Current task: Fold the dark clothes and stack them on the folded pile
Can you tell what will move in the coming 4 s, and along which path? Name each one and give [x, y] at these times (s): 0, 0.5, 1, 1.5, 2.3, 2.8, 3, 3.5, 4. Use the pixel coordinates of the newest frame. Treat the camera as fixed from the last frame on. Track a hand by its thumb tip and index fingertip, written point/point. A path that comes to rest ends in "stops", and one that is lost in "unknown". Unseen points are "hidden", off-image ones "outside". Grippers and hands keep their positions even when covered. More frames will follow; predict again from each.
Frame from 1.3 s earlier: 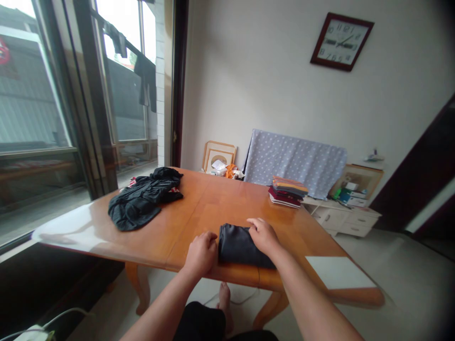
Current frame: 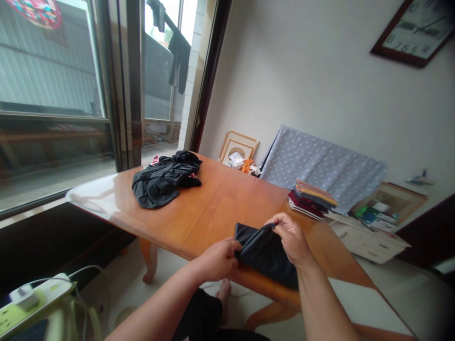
left hand: [233, 263]/[244, 261] [242, 267]/[237, 266] [245, 256]/[237, 260] [243, 247]/[235, 260] [239, 241]/[233, 256] [234, 223]/[234, 243] [250, 222]/[250, 225] [259, 240]/[251, 226] [263, 244]/[252, 225]
right hand: [275, 228]/[273, 225] [256, 222]/[254, 221] [255, 221]/[251, 220] [247, 224]/[242, 222] [242, 223]/[240, 223] [242, 223]/[245, 224] [243, 223]/[246, 223] [256, 216]/[251, 213] unknown

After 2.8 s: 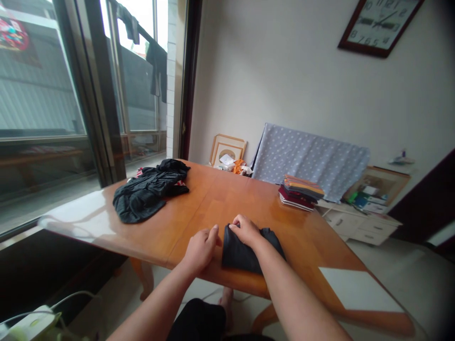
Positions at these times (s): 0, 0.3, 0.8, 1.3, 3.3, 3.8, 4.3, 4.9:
folded dark grey garment: [249, 251] [250, 252] [250, 249] [259, 249] [257, 248] [258, 249] [259, 243] [266, 244]
left hand: [218, 227]/[220, 247] [233, 224]/[236, 226] [246, 241]/[239, 227] [251, 244]/[240, 226] [275, 233]/[265, 227] [278, 224]/[263, 231] [261, 204]/[258, 220] [264, 205]/[260, 223]
right hand: [231, 226]/[234, 226] [232, 226]/[235, 225] [243, 217]/[240, 214] unknown

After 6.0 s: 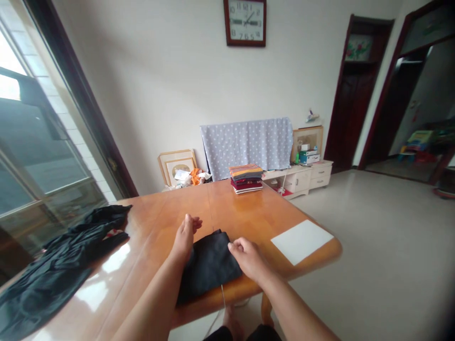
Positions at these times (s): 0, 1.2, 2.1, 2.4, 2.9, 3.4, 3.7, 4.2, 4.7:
folded dark grey garment: [210, 264] [202, 270] [201, 267] [199, 271] [200, 272] [197, 275] [194, 274] [180, 276] [175, 313]
left hand: [188, 215]/[199, 220] [200, 264]/[194, 250] [198, 264]/[192, 249] [195, 265]/[191, 250] [148, 297]/[157, 273] [165, 327]/[179, 290] [168, 312]/[181, 284] [172, 299]/[170, 270] [137, 325]/[141, 311]
right hand: [232, 245]/[233, 250] [200, 254]/[204, 240] [200, 255]/[206, 239] [200, 255]/[207, 240] [220, 258]/[218, 246] [228, 284]/[220, 261] [206, 299]/[193, 270] [195, 277]/[185, 265] [200, 292]/[194, 270]

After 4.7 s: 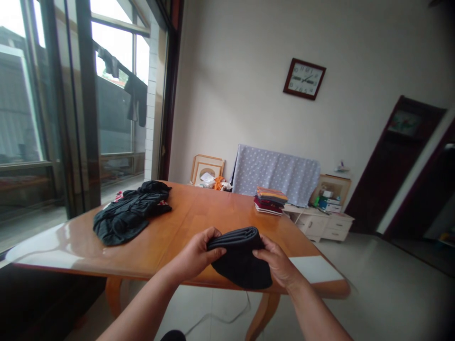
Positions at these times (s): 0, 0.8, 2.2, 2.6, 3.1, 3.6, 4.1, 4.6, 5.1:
folded dark grey garment: [240, 257] [240, 272] [239, 253] [246, 255] [245, 255] [238, 256] stops
left hand: [226, 251]/[221, 247] [223, 265]/[224, 255] [219, 239]/[216, 231] [233, 237]/[235, 235] [237, 248]/[232, 240] [239, 250]/[234, 239] [238, 250]/[232, 239] [211, 241]/[210, 238] [206, 245]/[208, 243]
right hand: [255, 253]/[249, 240] [257, 271]/[248, 251] [237, 263]/[237, 250] [263, 237]/[262, 243] [262, 239]/[261, 244] [242, 245]/[241, 238] [241, 246]/[243, 238] [241, 242]/[244, 234] [236, 248]/[241, 238]

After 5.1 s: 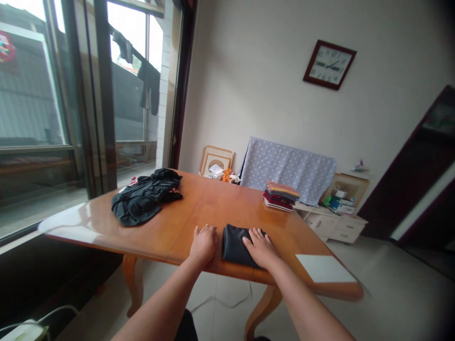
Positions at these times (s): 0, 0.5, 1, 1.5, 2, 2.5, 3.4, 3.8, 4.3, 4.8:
folded dark grey garment: [243, 246] [248, 248] [248, 248] [247, 248] [257, 247] [254, 245] [253, 245] [252, 246] [249, 244] [256, 242]
left hand: [216, 233]/[218, 231] [213, 236]/[217, 233] [215, 237]/[217, 235] [216, 233]/[216, 238] [250, 234]/[250, 230] [263, 250]/[254, 234] unknown
right hand: [245, 239]/[250, 230] [227, 236]/[226, 229] [222, 239]/[226, 228] [227, 229]/[230, 223] unknown

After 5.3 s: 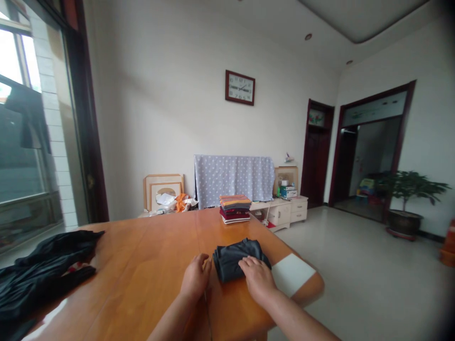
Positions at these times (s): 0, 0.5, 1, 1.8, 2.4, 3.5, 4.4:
folded dark grey garment: [240, 260] [245, 236] [243, 230] stops
left hand: [210, 261]/[211, 262] [211, 265]/[212, 269] [214, 265]/[214, 270] [214, 265]/[214, 270] [215, 265]/[215, 270] [213, 264]/[213, 270] [204, 268]/[205, 267]
right hand: [248, 272]/[239, 265] [252, 242]/[244, 239] [250, 237]/[243, 232] [247, 234]/[242, 228] [219, 230]/[223, 230] [221, 237]/[223, 234] [210, 265]/[206, 266]

